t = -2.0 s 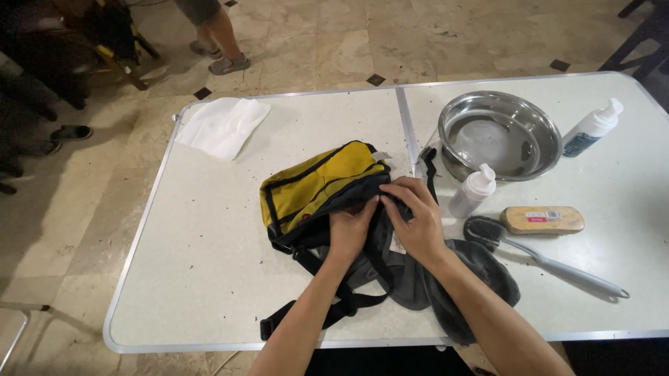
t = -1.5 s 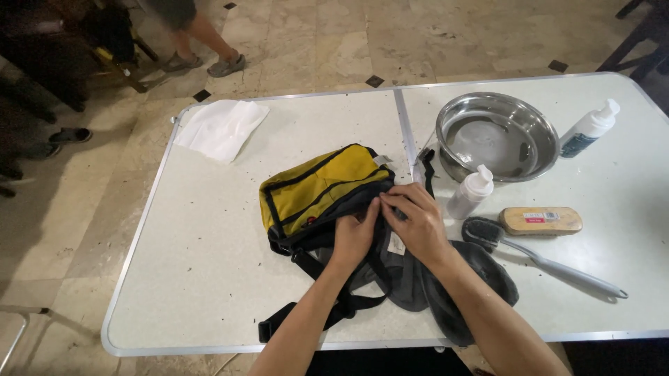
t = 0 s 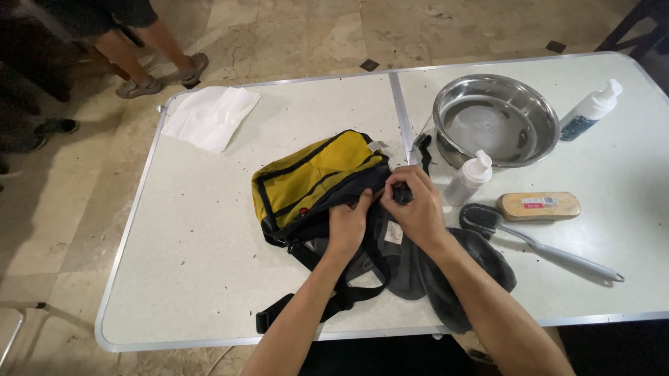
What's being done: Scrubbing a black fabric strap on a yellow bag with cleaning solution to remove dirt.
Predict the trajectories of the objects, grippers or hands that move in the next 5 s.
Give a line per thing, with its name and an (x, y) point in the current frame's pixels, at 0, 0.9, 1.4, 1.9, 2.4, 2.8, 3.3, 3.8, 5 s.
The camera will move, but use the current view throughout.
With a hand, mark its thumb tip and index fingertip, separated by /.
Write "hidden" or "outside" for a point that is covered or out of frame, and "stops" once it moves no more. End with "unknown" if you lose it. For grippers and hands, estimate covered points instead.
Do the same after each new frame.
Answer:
left hand: (371, 185)/(372, 192) (375, 180)/(376, 193) (375, 190)/(376, 198) (371, 193)/(372, 196) (386, 173)/(366, 180) (387, 175)/(371, 180) (380, 175)/(377, 173) (379, 179)/(370, 168) (373, 195)/(369, 180)
right hand: (386, 183)/(387, 183) (384, 189)/(388, 190) (383, 185)/(384, 188) (390, 184)/(390, 187) (392, 181)/(389, 164) (400, 177)/(403, 146) (390, 182)/(386, 164) (384, 183)/(383, 181) (448, 189)/(493, 159)

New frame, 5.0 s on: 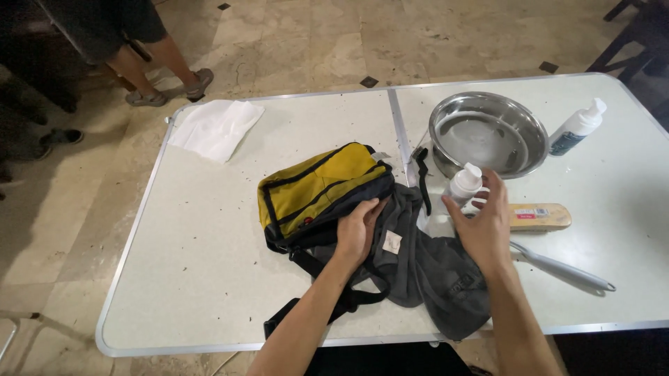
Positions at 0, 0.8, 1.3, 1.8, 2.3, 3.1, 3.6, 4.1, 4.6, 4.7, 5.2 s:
small white foam pump bottle: (462, 189) (400, 206) (430, 192) (462, 187) (457, 198) stops
left hand: (373, 205)/(369, 191) (373, 198)/(380, 193) (374, 201)/(379, 191) (358, 192)/(360, 181) (357, 194)/(364, 188) (361, 203)/(367, 205) (366, 204)/(372, 209) stops
right hand: (445, 200)/(487, 172) (394, 218)/(387, 180) (413, 197)/(429, 162) (442, 184)/(475, 168) (425, 194)/(440, 181) (370, 189)/(373, 181) (380, 182)/(382, 177) (375, 189)/(377, 183) (380, 191)/(381, 185) (382, 193)/(382, 188) (382, 185)/(382, 180)

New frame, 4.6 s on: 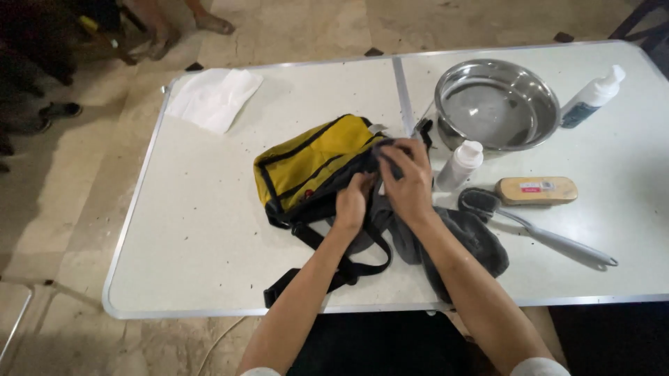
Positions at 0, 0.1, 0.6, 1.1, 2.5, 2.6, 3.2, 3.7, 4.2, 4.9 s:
dark gray towel: (425, 231) (427, 245) (426, 232) (425, 237) (423, 237) (422, 238) (421, 234) (423, 234) (423, 236) (417, 236)

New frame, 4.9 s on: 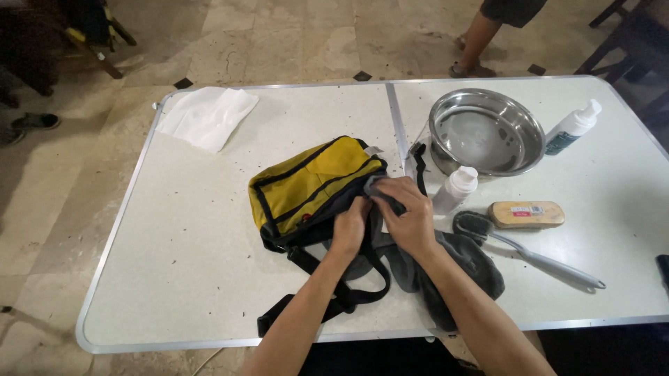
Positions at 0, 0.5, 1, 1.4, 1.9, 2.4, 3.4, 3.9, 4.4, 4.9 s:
left hand: (364, 196)/(374, 201) (365, 197)/(375, 201) (362, 193)/(371, 200) (365, 192)/(374, 199) (364, 191)/(375, 196) (360, 193)/(369, 198) (382, 171)/(366, 179) (389, 175)/(376, 184) (385, 174)/(368, 185) (378, 181)/(372, 190)
right hand: (378, 187)/(378, 181) (388, 179)/(384, 172) (377, 192)/(372, 187) (387, 183)/(380, 180) (378, 191)/(372, 187) (382, 188)/(376, 185) (384, 181)/(385, 175) (388, 184)/(390, 188) (397, 182)/(395, 184) (383, 182)/(381, 176)

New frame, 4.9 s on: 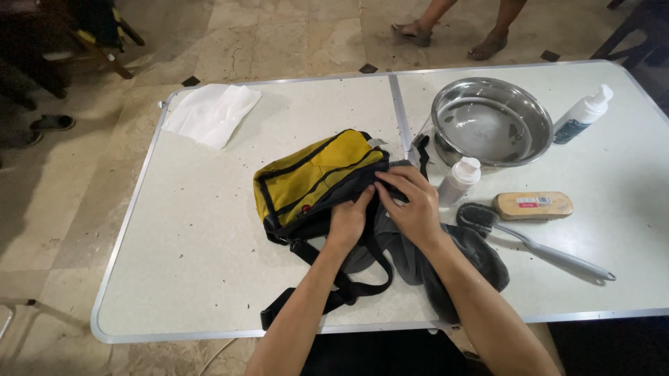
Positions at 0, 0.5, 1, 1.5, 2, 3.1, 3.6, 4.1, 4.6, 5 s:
left hand: (377, 176)/(372, 185) (373, 191)/(379, 193) (371, 193)/(375, 198) (374, 182)/(378, 193) (360, 184)/(364, 187) (366, 188)/(373, 190) (365, 191)/(372, 190) (368, 189)/(377, 192) (368, 193)/(376, 193) (368, 186)/(375, 184)
right hand: (381, 177)/(379, 170) (377, 185)/(376, 178) (377, 183)/(379, 183) (375, 187)/(374, 186) (387, 179)/(388, 172) (379, 182)/(376, 178) (379, 180)/(376, 174) (382, 183)/(378, 178) (378, 187)/(375, 182) (386, 182)/(382, 176)

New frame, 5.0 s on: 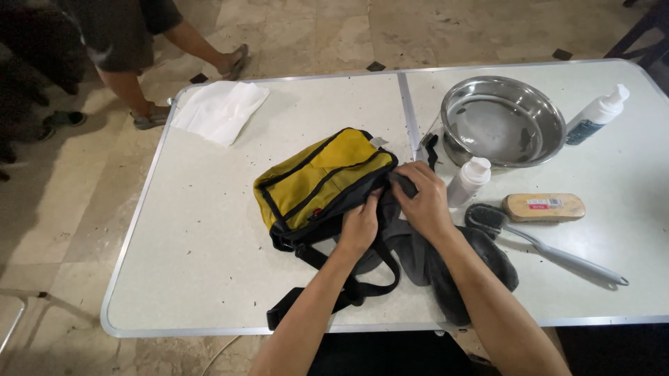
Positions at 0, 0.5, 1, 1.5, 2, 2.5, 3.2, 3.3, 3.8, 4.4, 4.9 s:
dark gray towel: (435, 251) (433, 250) (434, 251) (437, 251) (433, 251) (432, 251) (432, 251) (434, 249) (430, 253) (433, 236) (433, 236)
left hand: (375, 184)/(382, 182) (372, 194)/(382, 193) (377, 186)/(388, 192) (380, 191)/(388, 192) (383, 184)/(385, 200) (380, 178)/(380, 197) (373, 193)/(380, 197) (375, 192)/(383, 196) (377, 199)/(380, 204) (372, 194)/(378, 204) (373, 199)/(374, 214)
right hand: (393, 179)/(390, 174) (387, 184)/(384, 178) (398, 178)/(396, 173) (402, 174)/(402, 168) (389, 182)/(387, 178) (387, 186)/(384, 180) (390, 183)/(387, 178) (398, 178)/(395, 173) (383, 189)/(381, 184) (385, 295)/(414, 291) (462, 340)/outside

